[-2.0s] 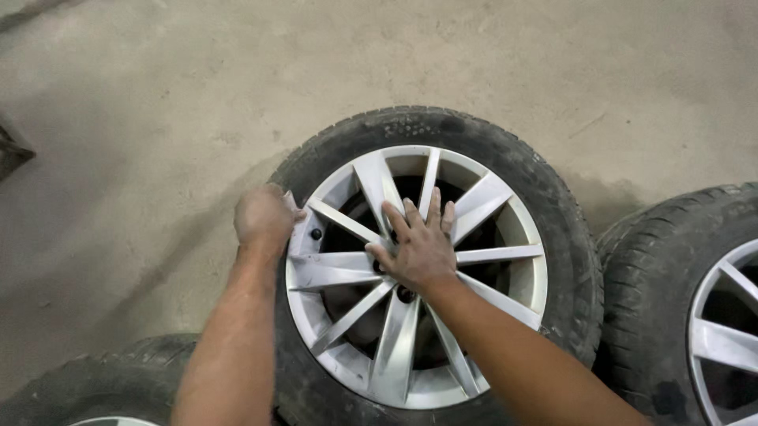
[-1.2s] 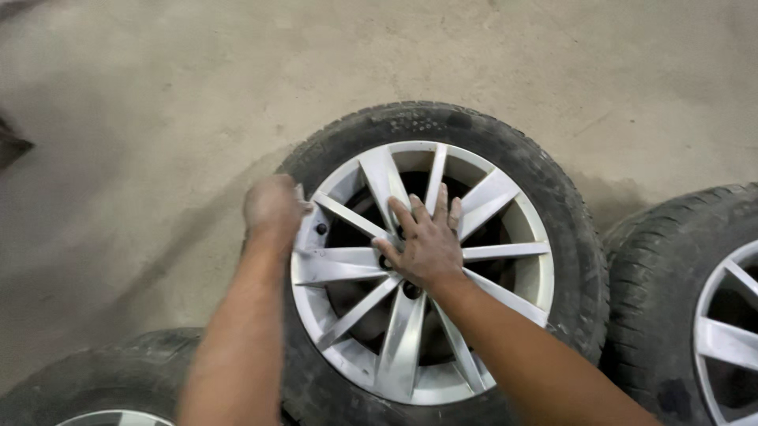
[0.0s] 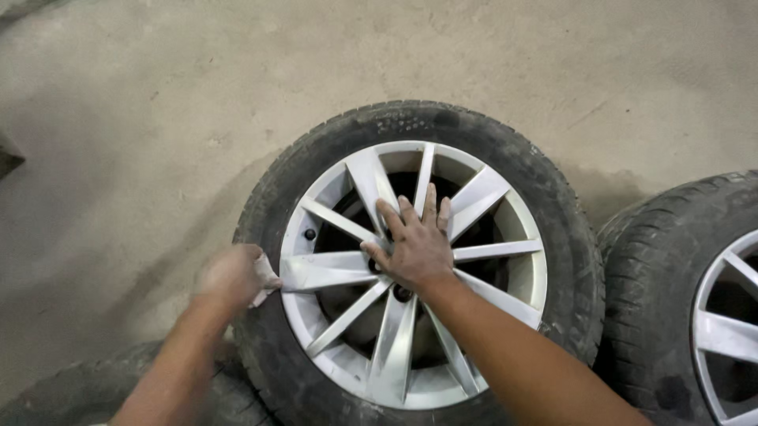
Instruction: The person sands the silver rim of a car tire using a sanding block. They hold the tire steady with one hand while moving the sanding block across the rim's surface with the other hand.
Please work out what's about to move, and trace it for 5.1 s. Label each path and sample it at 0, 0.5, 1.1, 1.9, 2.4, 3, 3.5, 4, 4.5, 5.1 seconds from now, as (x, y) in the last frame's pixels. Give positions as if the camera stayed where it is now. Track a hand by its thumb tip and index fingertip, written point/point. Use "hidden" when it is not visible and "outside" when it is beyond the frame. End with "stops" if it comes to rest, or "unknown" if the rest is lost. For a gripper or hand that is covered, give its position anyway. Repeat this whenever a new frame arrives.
small folded piece of sandpaper: (263, 278) (281, 284) (310, 318) (281, 301) (309, 305) (344, 306) (364, 321) (500, 288) (411, 225) (401, 216)
left hand: (276, 274)/(258, 260) (273, 303)/(278, 295) (291, 328)/(298, 327) (298, 298)/(281, 294) (307, 296)/(293, 295) (336, 300)/(320, 292) (363, 303)/(350, 304) (356, 290)/(311, 265) (369, 288)/(323, 251) (387, 281)/(346, 236)
right hand: (364, 245)/(382, 199) (368, 245)/(384, 199) (372, 240)/(388, 195) (405, 315)/(408, 266) outside/(430, 366) (508, 391)/(468, 330) (387, 425)/(385, 320) (482, 299)/(503, 273) (410, 240)/(413, 220) (404, 227)/(396, 190)

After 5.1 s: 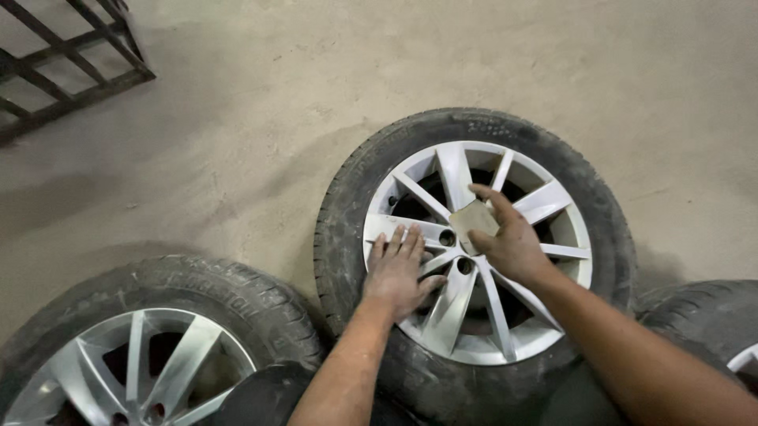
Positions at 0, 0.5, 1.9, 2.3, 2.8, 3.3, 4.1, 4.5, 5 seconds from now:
small folded piece of sandpaper: (474, 225) (417, 253) (404, 243) (410, 247) (394, 227) (391, 246) (420, 251) (392, 271) (400, 229)
left hand: (440, 277)/(413, 228) (372, 246)/(333, 220) (359, 244)/(337, 221) stops
right hand: (474, 235)/(475, 202) (414, 271)/(402, 245) (381, 279)/(387, 228) (384, 283)/(392, 235) (378, 274)/(380, 229) (384, 285)/(374, 238) (425, 252)/(418, 238) (401, 269)/(386, 254) (390, 242)/(400, 232)

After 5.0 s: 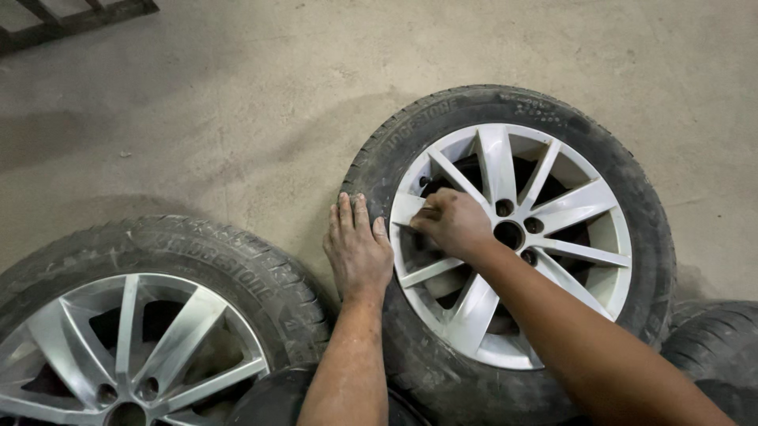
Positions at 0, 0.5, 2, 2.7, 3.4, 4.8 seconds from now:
small folded piece of sandpaper: (424, 213) (409, 214) (409, 194) (417, 200) (413, 226) (406, 219)
right hand: (413, 226)/(423, 216) (401, 217)/(410, 209) (406, 205)/(414, 200) (419, 211)/(428, 203) (408, 227)/(417, 220) (396, 218)/(407, 211)

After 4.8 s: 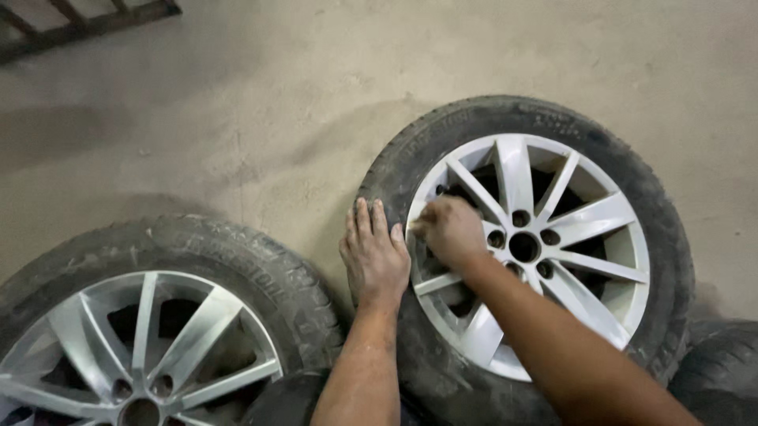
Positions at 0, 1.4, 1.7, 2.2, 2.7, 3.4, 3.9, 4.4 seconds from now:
small folded piece of sandpaper: (419, 226) (437, 245) (432, 272) (442, 291) (448, 293) (487, 223) (460, 225) (472, 232)
right hand: (409, 224)/(421, 217) (434, 246)/(441, 238) (431, 278)/(437, 262) (440, 293)/(450, 281) (430, 272)/(450, 228) (489, 220)/(489, 217) (465, 241)/(459, 221) (466, 243)/(458, 223)

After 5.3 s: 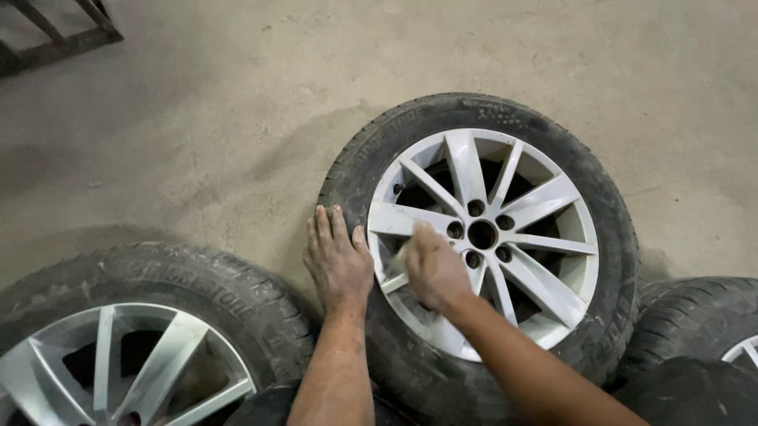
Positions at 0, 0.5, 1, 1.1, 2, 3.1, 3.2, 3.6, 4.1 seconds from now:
small folded piece of sandpaper: (404, 258) (416, 280) (556, 265) (578, 272) (583, 258) (562, 252) (568, 253) (565, 253) (485, 274)
left hand: (358, 228)/(332, 207) (357, 229)/(332, 208) (367, 236)/(327, 200) (370, 249)/(328, 206) (423, 300)/(398, 257) (406, 364)/(387, 290) (411, 370)/(394, 294) (412, 360)/(395, 295) (528, 358)/(501, 284)
right hand: (410, 242)/(411, 235) (415, 249)/(420, 254) (564, 243)/(559, 259) (594, 254)/(586, 271) (603, 244)/(585, 251) (583, 236)/(567, 242) (583, 240)/(568, 242) (581, 243)/(564, 245) (500, 272)/(503, 276)

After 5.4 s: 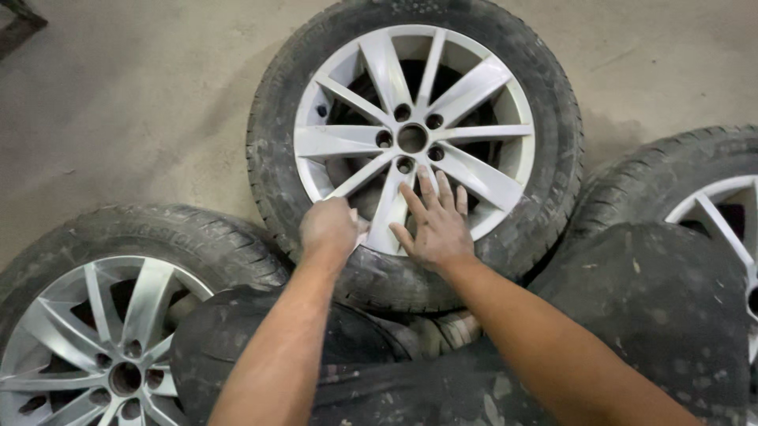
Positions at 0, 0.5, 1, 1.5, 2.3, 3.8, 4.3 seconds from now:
small folded piece of sandpaper: (359, 231) (357, 229) (352, 232) (353, 228) (355, 226) (339, 215) (353, 223)
left hand: (358, 212)/(349, 216) (356, 205)/(348, 205) (347, 211)/(337, 208) (357, 218)/(344, 209) (360, 213)/(346, 213) (352, 217)/(328, 218) (348, 216)/(336, 218)

